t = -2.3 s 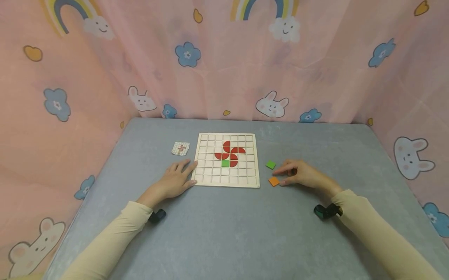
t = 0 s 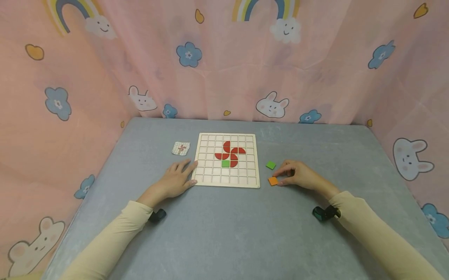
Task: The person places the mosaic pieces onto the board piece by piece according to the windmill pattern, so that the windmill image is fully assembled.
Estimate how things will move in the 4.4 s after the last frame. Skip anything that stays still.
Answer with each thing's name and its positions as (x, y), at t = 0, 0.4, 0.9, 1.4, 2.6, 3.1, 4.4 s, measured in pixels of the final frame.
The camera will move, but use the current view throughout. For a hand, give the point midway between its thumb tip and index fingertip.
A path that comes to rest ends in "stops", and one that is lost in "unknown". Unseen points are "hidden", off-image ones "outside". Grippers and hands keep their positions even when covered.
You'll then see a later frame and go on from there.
orange square tile: (274, 181) (273, 181) (273, 180) (262, 176) (230, 169) (227, 170) (226, 171)
right hand: (281, 180) (281, 181) (280, 179) (269, 175) (238, 170) (236, 170) (234, 171)

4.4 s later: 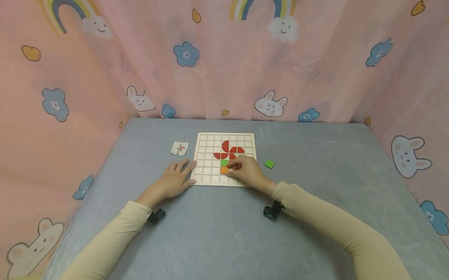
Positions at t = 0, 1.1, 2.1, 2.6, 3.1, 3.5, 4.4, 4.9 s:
right hand: (233, 170) (233, 170) (244, 165) (273, 159) (279, 163) stops

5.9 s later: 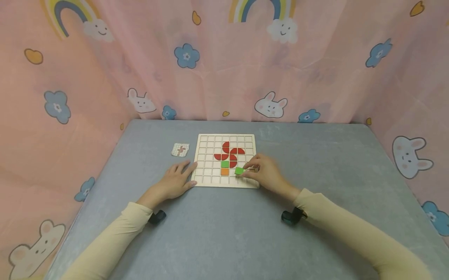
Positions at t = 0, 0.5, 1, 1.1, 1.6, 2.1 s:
green square tile: (239, 170) (226, 177) (224, 178) (224, 178) (225, 179) hidden
right hand: (249, 172) (235, 178) stops

